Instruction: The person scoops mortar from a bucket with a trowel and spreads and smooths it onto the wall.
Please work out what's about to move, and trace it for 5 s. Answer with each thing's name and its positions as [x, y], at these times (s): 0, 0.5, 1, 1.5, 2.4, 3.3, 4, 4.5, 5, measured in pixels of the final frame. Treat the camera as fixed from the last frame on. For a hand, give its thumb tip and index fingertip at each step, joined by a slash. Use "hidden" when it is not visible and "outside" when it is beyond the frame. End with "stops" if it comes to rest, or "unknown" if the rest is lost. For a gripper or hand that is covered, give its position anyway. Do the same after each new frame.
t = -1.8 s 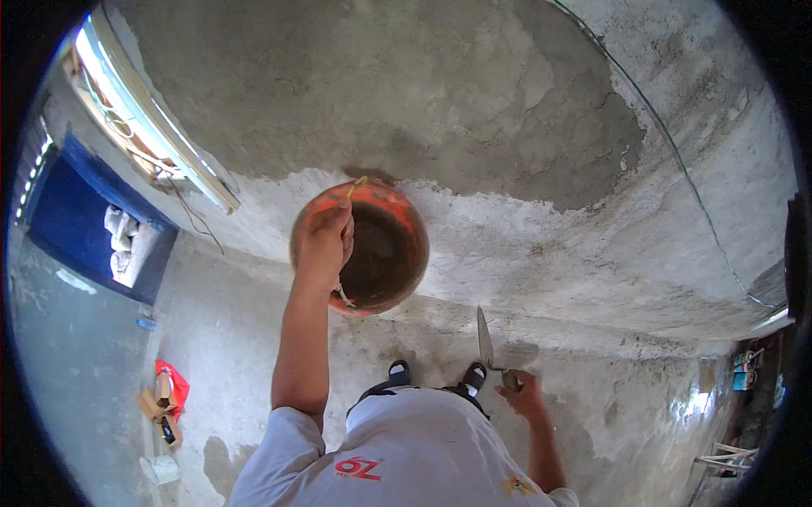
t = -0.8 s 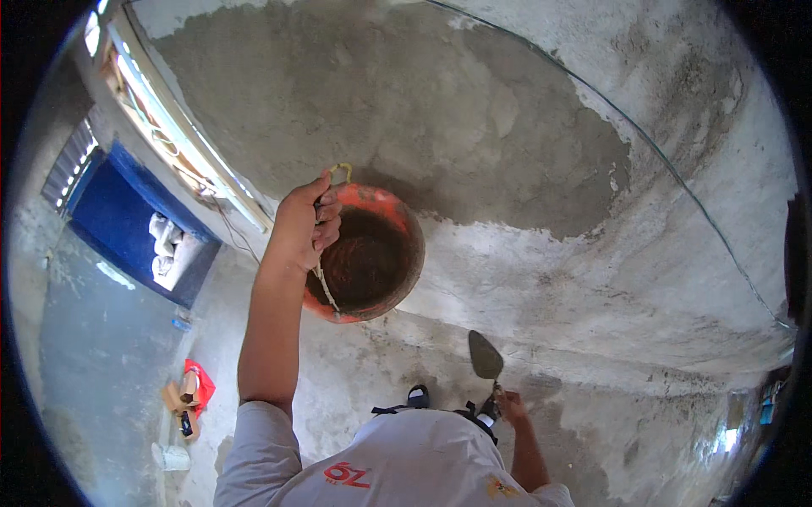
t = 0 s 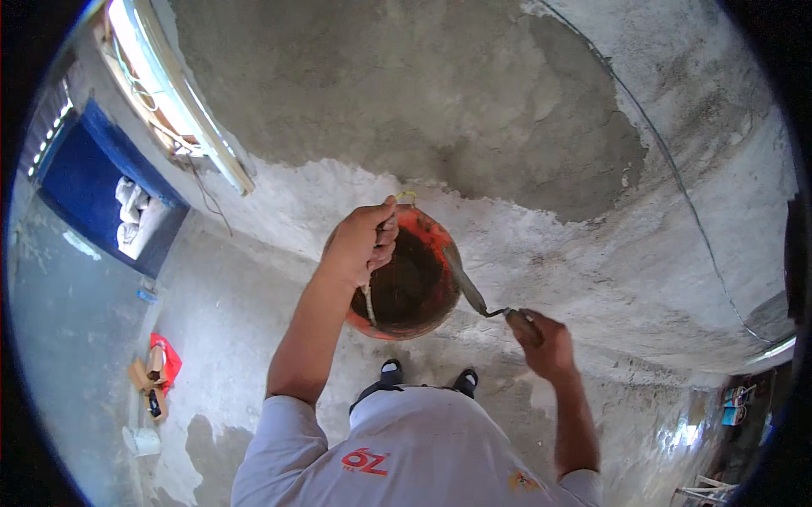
orange mortar bucket: [395, 271] [382, 271] [401, 278] [404, 281] [398, 275] [401, 295] [415, 281] [467, 282] [471, 294]
pointed steel trowel: [471, 290] [396, 271] [409, 300] [407, 298] [590, 268] [606, 211] [613, 196] [606, 210] [606, 203]
left hand: [391, 198]/[383, 225] [376, 217]/[375, 240] [400, 221]/[395, 246] [414, 240]/[406, 264] [347, 216]/[352, 245] [353, 246]/[357, 269] [381, 231]/[384, 252] [454, 234]/[461, 241] [466, 246]/[465, 256]
right hand: [514, 336]/[522, 312] [438, 292]/[431, 281] [434, 305]/[441, 294] [411, 303]/[424, 308] [591, 331]/[563, 328] [606, 270]/[620, 262] [613, 257]/[626, 247] [612, 270]/[622, 260] [608, 262]/[619, 253]

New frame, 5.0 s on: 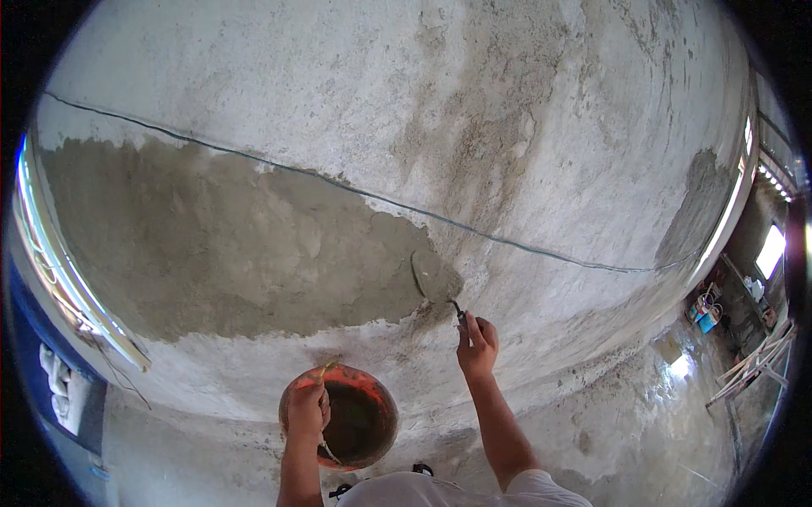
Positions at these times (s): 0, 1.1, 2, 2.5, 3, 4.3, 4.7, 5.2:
orange mortar bucket: [340, 417] [336, 414] [334, 417] [340, 417] [355, 422] [382, 403] [380, 416] [354, 422]
pointed steel trowel: [438, 280] [442, 283] [435, 260] [439, 286] [446, 348] [381, 394] [381, 420] [375, 427]
left hand: [317, 379]/[322, 387] [315, 379]/[317, 401] [312, 382]/[316, 406] [319, 382]/[323, 407] [331, 391]/[337, 407] [366, 363]/[367, 388] [365, 368]/[362, 391] [364, 380]/[364, 405]
right hand: [465, 329]/[469, 317] [467, 324]/[470, 309] [458, 317]/[463, 302] [465, 333]/[467, 320] [459, 388]/[466, 372] [411, 411]/[405, 404] [407, 428]/[404, 420] [378, 434]/[381, 435]

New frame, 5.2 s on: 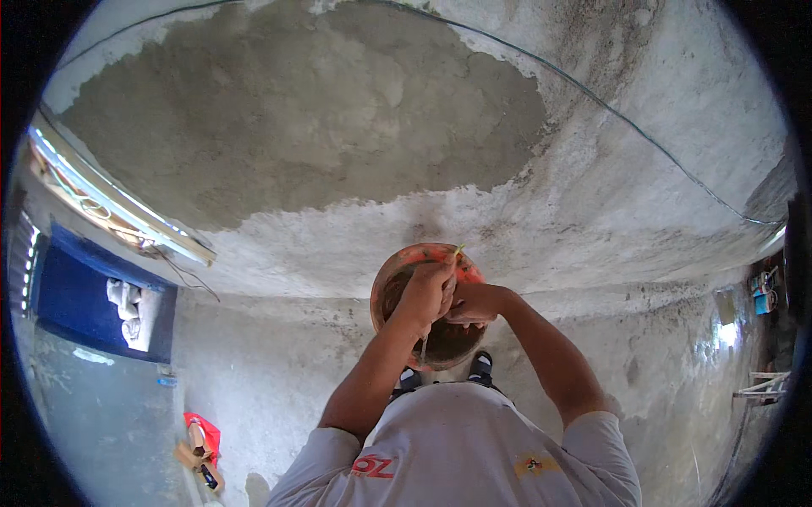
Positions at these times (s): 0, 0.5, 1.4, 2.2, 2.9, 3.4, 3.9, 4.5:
orange mortar bucket: [431, 307] [389, 292] [384, 322] [375, 317] [393, 313] [384, 313] [391, 310] [366, 316]
pointed steel trowel: [450, 312] [498, 262] [511, 165] [543, 177] [522, 148] [547, 138] [554, 189] [517, 229]
left hand: [447, 258]/[444, 287] [338, 254]/[346, 280] [330, 288]/[340, 310] [338, 283]/[343, 309] [357, 280]/[367, 279] [355, 276]/[358, 297] [360, 272]/[362, 297] [338, 279]/[342, 305]
right hand: [452, 321]/[454, 321] [547, 297]/[526, 301] [533, 224]/[545, 218] [549, 233]/[563, 228] [544, 207]/[556, 200] [555, 203]/[567, 196] [552, 243]/[568, 236] [524, 272]/[534, 267]

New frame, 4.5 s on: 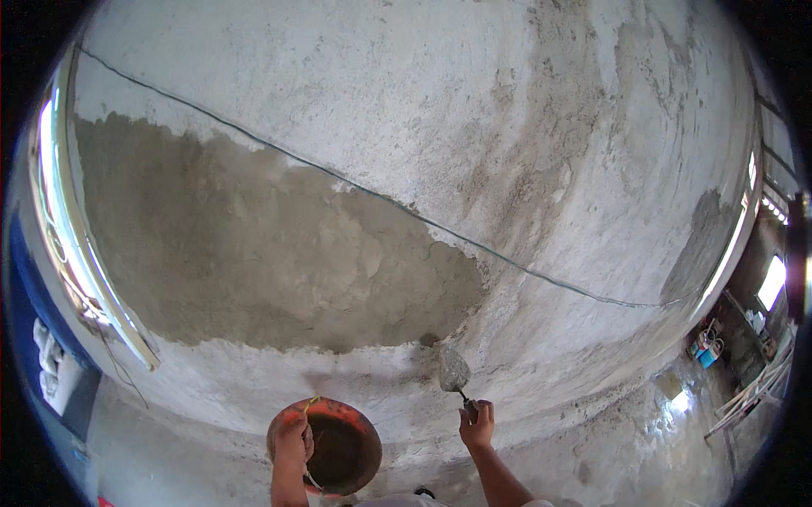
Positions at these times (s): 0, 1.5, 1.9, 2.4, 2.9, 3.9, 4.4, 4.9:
orange mortar bucket: [326, 446] [294, 461] [322, 456] [357, 454] [331, 450] [285, 457] [289, 454] [310, 452]
pointed steel trowel: [454, 373] [433, 349] [492, 291] [509, 270] [520, 270] [320, 476] [319, 465] [324, 480]
left hand: [299, 412]/[303, 435] [264, 429]/[274, 429] [298, 431]/[304, 425] [324, 429]/[334, 423] [307, 421]/[315, 424] [274, 426]/[275, 448] [289, 422]/[289, 445] [313, 420]/[309, 441]
right hand: [464, 407]/[473, 401] [455, 385]/[461, 381] [520, 325]/[519, 319] [530, 316]/[533, 311] [525, 319]/[532, 314] [353, 491]/[345, 476] [345, 470]/[345, 461] [350, 475]/[353, 468]

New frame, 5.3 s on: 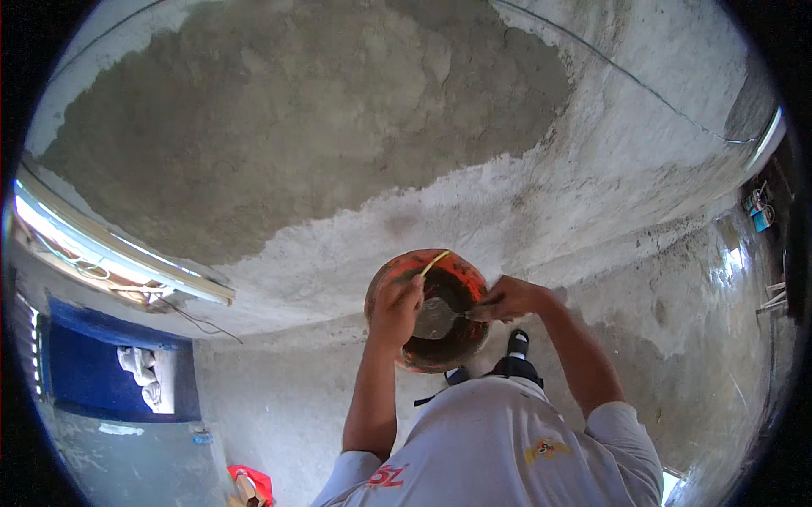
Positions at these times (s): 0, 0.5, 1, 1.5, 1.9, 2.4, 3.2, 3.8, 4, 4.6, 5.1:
orange mortar bucket: [428, 311] [426, 296] [451, 296] [477, 295] [451, 302] [427, 315] [433, 320] [424, 322] [429, 322] [446, 319] [434, 321]
pointed steel trowel: [440, 318] [539, 239] [570, 175] [565, 137] [519, 87] [534, 89] [498, 78] [501, 74] [483, 113] [522, 93] [499, 112]
left hand: [417, 278]/[416, 304] [391, 266]/[401, 292] [409, 269]/[409, 266] [418, 273]/[434, 299] [407, 279]/[421, 277] [385, 288]/[392, 290] [389, 288]/[396, 303] [381, 295]/[390, 315] [385, 295]/[395, 314] [399, 289]/[407, 315] [394, 296]/[401, 315]
right hand: [486, 318]/[489, 319] [586, 282]/[563, 290] [611, 229]/[585, 224] [592, 189]/[596, 166] [562, 154]/[571, 129] [551, 156]/[563, 133] [519, 155]/[532, 130] [520, 148]/[534, 125] [516, 171]/[524, 146] [544, 160]/[556, 137] [535, 171]/[541, 148]

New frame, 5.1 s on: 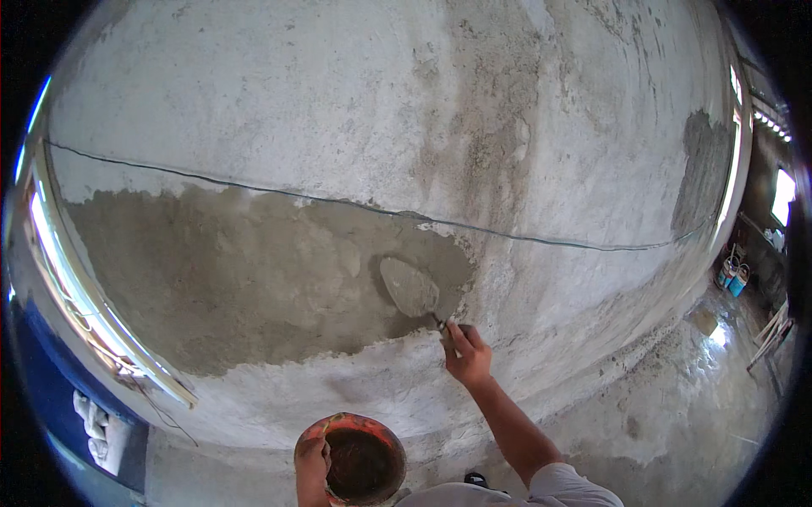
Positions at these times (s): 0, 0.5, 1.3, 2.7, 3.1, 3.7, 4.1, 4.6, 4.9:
orange mortar bucket: [353, 459] [354, 463] [349, 451] [374, 423] [362, 428] [359, 446] [356, 452] [359, 450] [365, 453]
pointed steel trowel: [414, 292] [450, 248] [407, 407] [415, 424] [438, 380] [439, 272] [447, 272] [426, 281] [445, 258]
left hand: [320, 435]/[324, 450] [315, 442]/[325, 450] [316, 428]/[322, 423] [345, 403]/[352, 425] [331, 412]/[339, 406] [318, 425]/[326, 428] [321, 430]/[326, 447] [328, 427]/[333, 443] [332, 429]/[336, 443]
right hand: [447, 340]/[448, 321] [471, 305]/[475, 284] [454, 429]/[452, 411] [474, 416]/[460, 419] [481, 405]/[470, 405] [474, 328]/[476, 305] [476, 328]/[478, 308] [465, 331]/[463, 310] [477, 314]/[477, 296]

